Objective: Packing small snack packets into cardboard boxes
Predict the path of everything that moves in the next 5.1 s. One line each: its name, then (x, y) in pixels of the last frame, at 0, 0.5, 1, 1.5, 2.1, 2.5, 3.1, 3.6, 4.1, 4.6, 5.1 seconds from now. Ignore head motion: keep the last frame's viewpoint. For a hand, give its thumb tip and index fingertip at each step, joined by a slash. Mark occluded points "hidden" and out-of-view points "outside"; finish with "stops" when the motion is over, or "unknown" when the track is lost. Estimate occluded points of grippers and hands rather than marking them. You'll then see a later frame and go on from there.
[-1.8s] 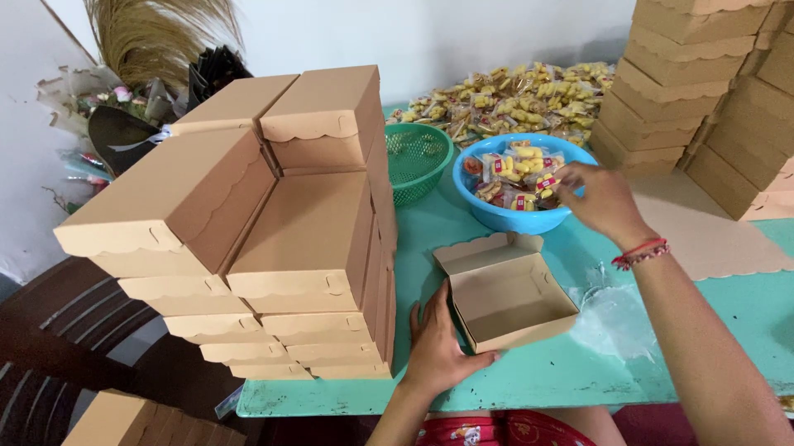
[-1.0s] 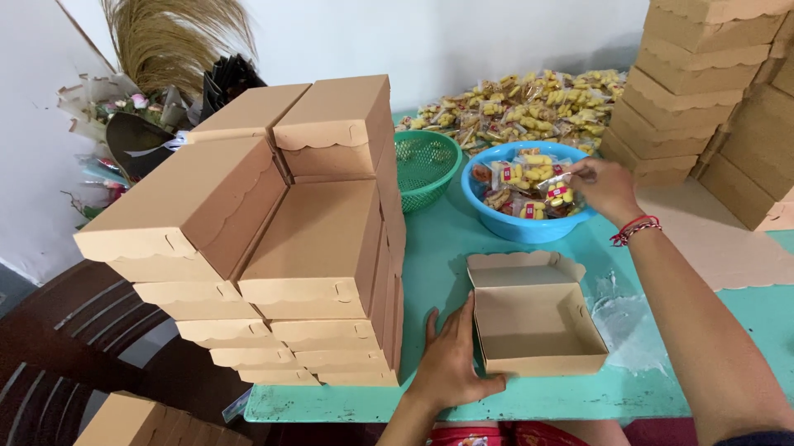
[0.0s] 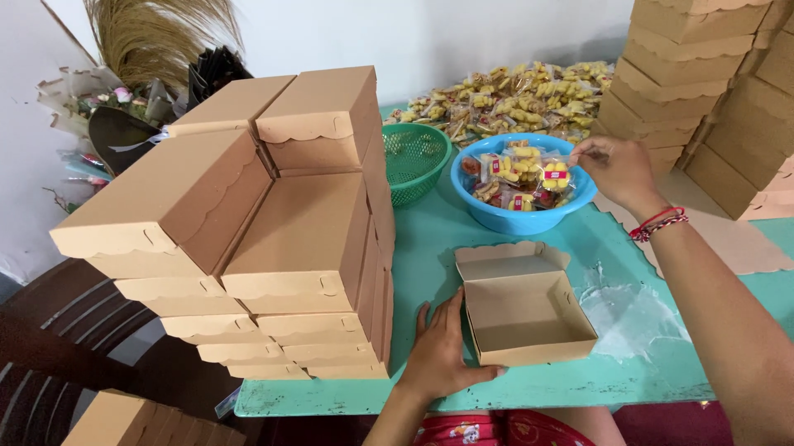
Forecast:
yellow snack packet with red label: (555, 175) (537, 195) (511, 264) (496, 313) (489, 313) stops
right hand: (575, 153)/(571, 159) (561, 173)/(555, 178) (528, 241)/(527, 250) (511, 293)/(512, 305) (510, 324)/(507, 317) (506, 322)/(497, 311) (503, 325)/(500, 312) (504, 315)/(507, 309) (579, 157)/(568, 153) (563, 159)/(567, 141) (555, 160)/(558, 144)

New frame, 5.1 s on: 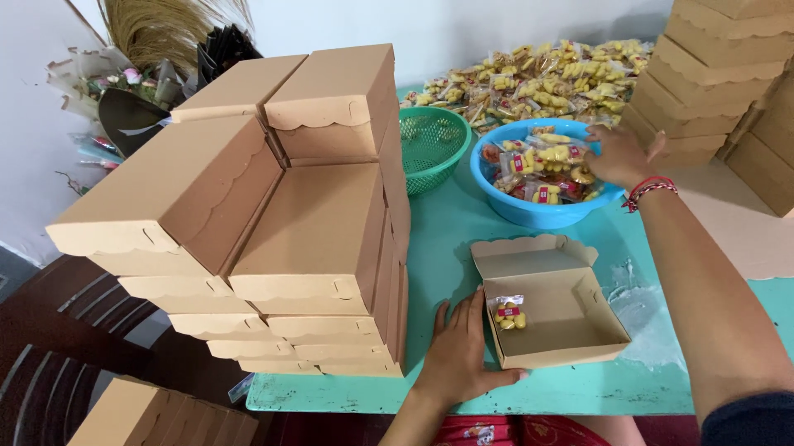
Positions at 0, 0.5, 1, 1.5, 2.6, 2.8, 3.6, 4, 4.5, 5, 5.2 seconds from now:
golden snack packet with red label: (576, 152) (583, 156) (604, 149) (583, 194) (541, 309) (541, 310) (544, 316) (540, 313) stops
right hand: (583, 150)/(586, 132) (579, 162)/(582, 149) (609, 154)/(609, 126) (585, 207)/(576, 172) (553, 316)/(535, 283) (553, 316)/(540, 286) (550, 330)/(524, 302) (543, 327)/(524, 308) (544, 328)/(524, 306) (542, 324)/(525, 308) (541, 323)/(535, 315)

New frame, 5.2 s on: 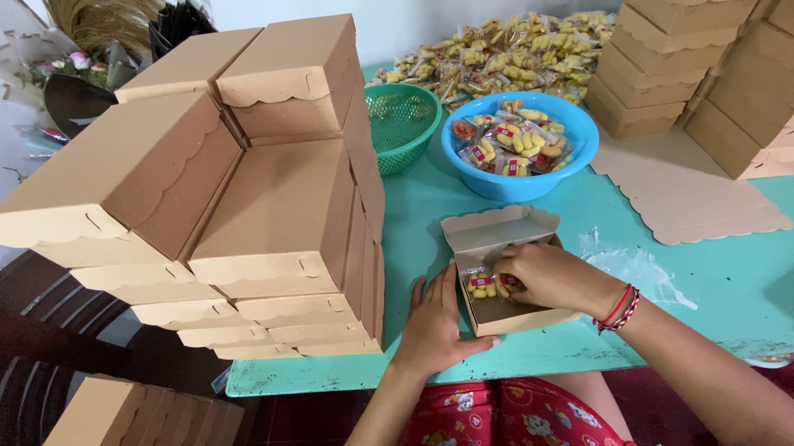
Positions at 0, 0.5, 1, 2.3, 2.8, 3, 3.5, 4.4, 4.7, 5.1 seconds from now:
orange snack packet: (464, 128) (464, 128) (464, 128) (520, 140) (531, 149) (524, 156) stops
right hand: (511, 292)/(505, 285) (497, 266)/(500, 255) (452, 157)/(455, 153) (533, 139)/(535, 129) (537, 140)/(540, 133) (535, 147)/(525, 134) (527, 151)/(517, 154) (526, 153)/(516, 158) (534, 152)/(517, 153) (534, 155)/(518, 150)

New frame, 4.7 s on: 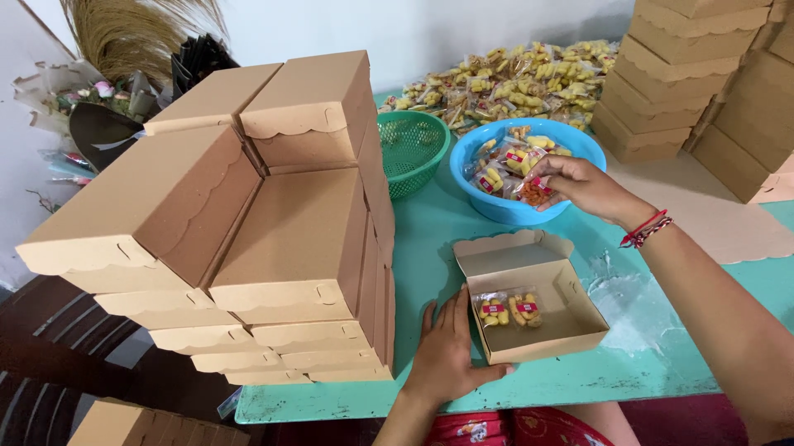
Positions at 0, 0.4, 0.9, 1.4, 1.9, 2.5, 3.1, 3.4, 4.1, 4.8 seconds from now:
orange snack packet: (535, 191) (536, 190) (535, 190) (535, 189) (533, 192) (538, 287) (547, 305) stops
right hand: (544, 180)/(526, 180) (544, 182)/(527, 178) (548, 187)/(527, 180) (546, 184)/(527, 180) (541, 173)/(536, 179) (541, 263)/(527, 271) (541, 296)/(533, 290) (547, 305)/(542, 295) (550, 316)/(539, 305) (553, 311)/(556, 308)

